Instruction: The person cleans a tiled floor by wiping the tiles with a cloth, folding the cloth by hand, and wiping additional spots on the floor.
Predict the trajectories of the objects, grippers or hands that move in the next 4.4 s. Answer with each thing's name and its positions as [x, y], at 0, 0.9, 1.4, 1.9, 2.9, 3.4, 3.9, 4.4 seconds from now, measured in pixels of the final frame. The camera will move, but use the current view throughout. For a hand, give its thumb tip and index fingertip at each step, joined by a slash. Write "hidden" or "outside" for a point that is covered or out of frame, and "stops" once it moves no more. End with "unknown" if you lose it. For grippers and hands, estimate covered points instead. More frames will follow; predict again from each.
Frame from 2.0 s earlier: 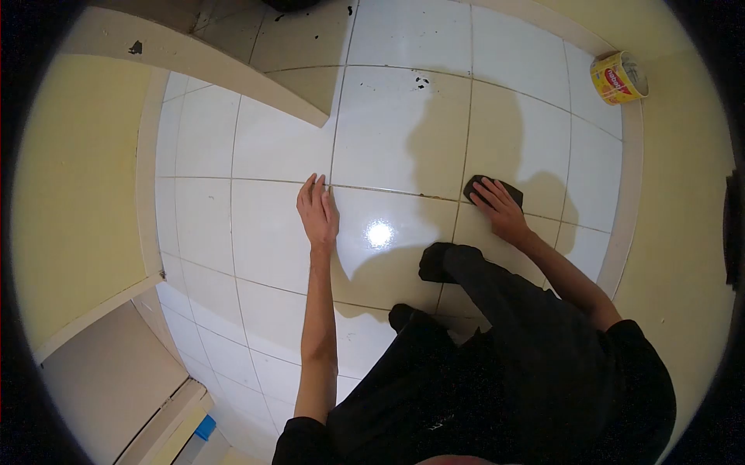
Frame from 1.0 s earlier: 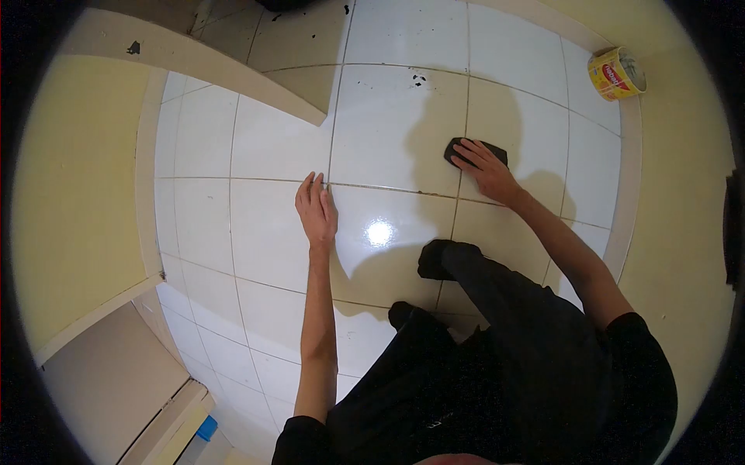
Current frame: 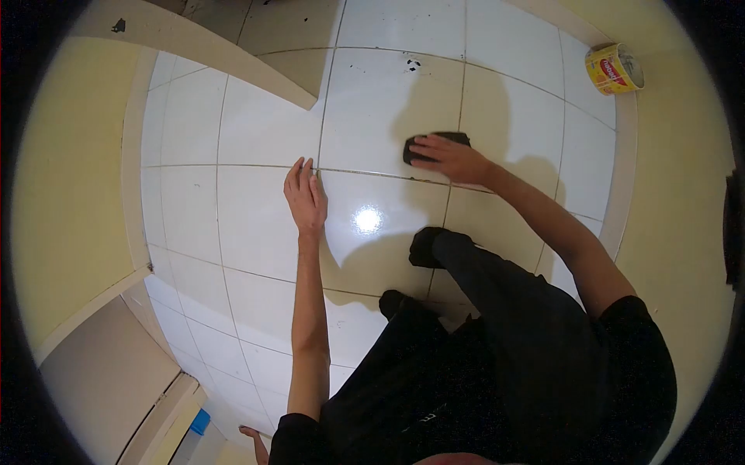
dark gray cleaning cloth: [435, 148] [585, 229] [573, 231] [509, 125] [534, 147] [521, 101] [503, 56] [457, 20]
right hand: [442, 166]/[411, 161] [594, 227]/[601, 208] [575, 225]/[587, 212] [502, 120]/[508, 98] [535, 143]/[540, 124] [519, 91]/[525, 75] [498, 45]/[501, 29] [454, 12]/outside

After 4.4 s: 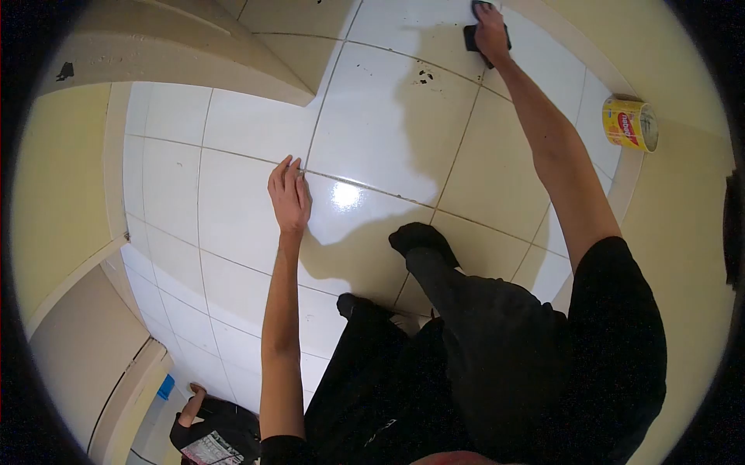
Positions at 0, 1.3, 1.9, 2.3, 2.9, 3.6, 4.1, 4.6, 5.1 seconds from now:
dark gray cleaning cloth: [484, 34] [456, 131] [443, 74] [390, 130] [400, 63] [387, 68] [420, 128] [413, 124] [405, 168]
left hand: [297, 177]/[298, 161] [298, 179]/[298, 162] [296, 178]/[297, 160] [297, 179]/[298, 161] [298, 178]/[298, 161] [298, 178]/[299, 160] [297, 178]/[297, 161] [298, 190]/[296, 173] [297, 347]/[293, 341]
right hand: [483, 25]/[477, 5] [461, 145]/[434, 130] [449, 80]/[421, 60] [395, 148]/[361, 144] [397, 56]/[381, 36] [380, 84]/[355, 67] [423, 139]/[393, 133] [418, 131]/[387, 122] [395, 152]/[386, 141]

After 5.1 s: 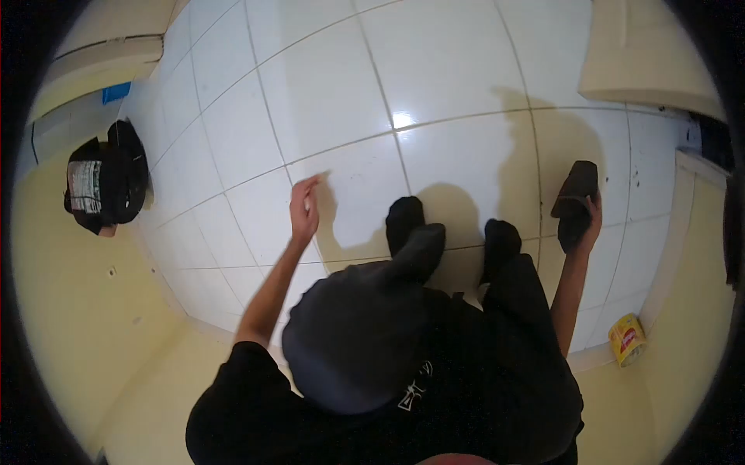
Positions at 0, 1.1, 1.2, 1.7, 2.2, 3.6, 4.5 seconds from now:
dark gray cleaning cloth: [576, 205] [193, 146] [189, 167] [195, 172] [484, 169] [613, 228] [562, 184]
left hand: [314, 188]/[316, 178] [266, 241]/[262, 236] [233, 217]/[221, 213] [187, 194]/[182, 190] [425, 143]/[429, 125] [646, 211]/[655, 163] [575, 136]/[559, 115]
right hand: [590, 194]/[588, 180] [190, 139]/[185, 132] [181, 162]/[177, 153] [181, 177]/[181, 154] [533, 181]/[541, 170] [678, 271]/[665, 248] [625, 230]/[621, 222]

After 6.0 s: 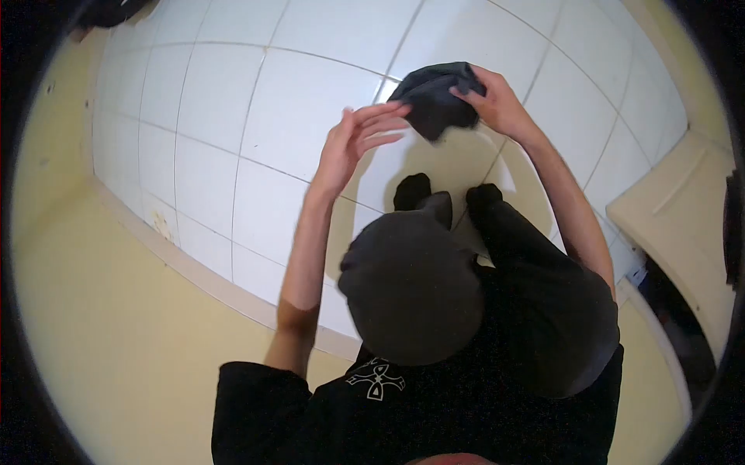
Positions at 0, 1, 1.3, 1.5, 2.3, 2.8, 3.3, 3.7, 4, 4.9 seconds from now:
dark gray cleaning cloth: [438, 98] outside outside outside [266, 176] outside [339, 13] outside [214, 14] [249, 179]
left hand: [344, 103]/[391, 103] [305, 211]/[297, 206] [305, 213]/[295, 208] [303, 212]/[292, 207] [300, 218]/[294, 212] [300, 218]/[295, 213] [304, 217]/[297, 213] [303, 218]/[297, 212] [304, 219]/[299, 213] [302, 260]/[297, 261]
right hand: [451, 93]/[444, 75] outside outside [243, 1]/outside [249, 178]/[260, 176] outside [329, 7]/outside outside [200, 17]/[192, 16] [234, 184]/[237, 189]

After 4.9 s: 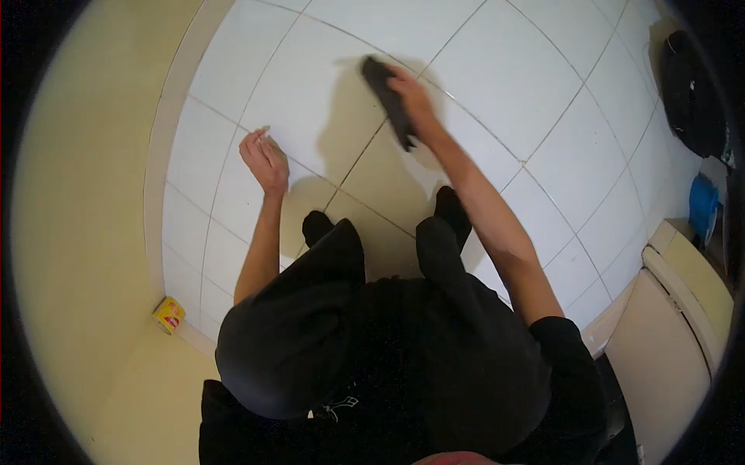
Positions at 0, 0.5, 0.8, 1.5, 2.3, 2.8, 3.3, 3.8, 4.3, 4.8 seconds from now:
dark gray cleaning cloth: [389, 101] [550, 243] [581, 186] [315, 119] [552, 198] [538, 188] [608, 99] outside outside outside
left hand: [265, 140]/[263, 129] [259, 143]/[254, 131] [260, 144]/[255, 131] [257, 144]/[254, 133] [256, 145]/[248, 134] [257, 146]/[248, 134] [261, 154]/[253, 146] [256, 218]/[246, 209] [295, 110]/[283, 108] [307, 74]/[294, 68]
right hand: [391, 81]/[380, 69] [561, 238]/[574, 233] [586, 176]/[600, 178] [303, 123]/[293, 102] [553, 202]/[566, 191] [532, 191]/[548, 174] [613, 87]/[620, 96] outside outside outside

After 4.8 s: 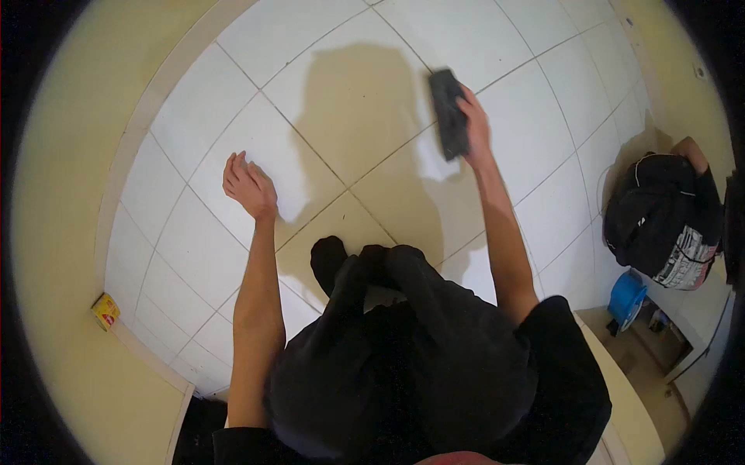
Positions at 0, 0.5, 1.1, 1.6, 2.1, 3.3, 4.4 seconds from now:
dark gray cleaning cloth: [449, 113] [483, 131] [369, 86] [322, 138] [474, 193] [340, 78] [501, 65]
right hand: [460, 100]/[450, 85] [482, 126]/[483, 106] [353, 83]/[351, 59] [306, 149]/[287, 135] [470, 196]/[468, 175] [318, 84]/[314, 59] [501, 60]/[511, 48]

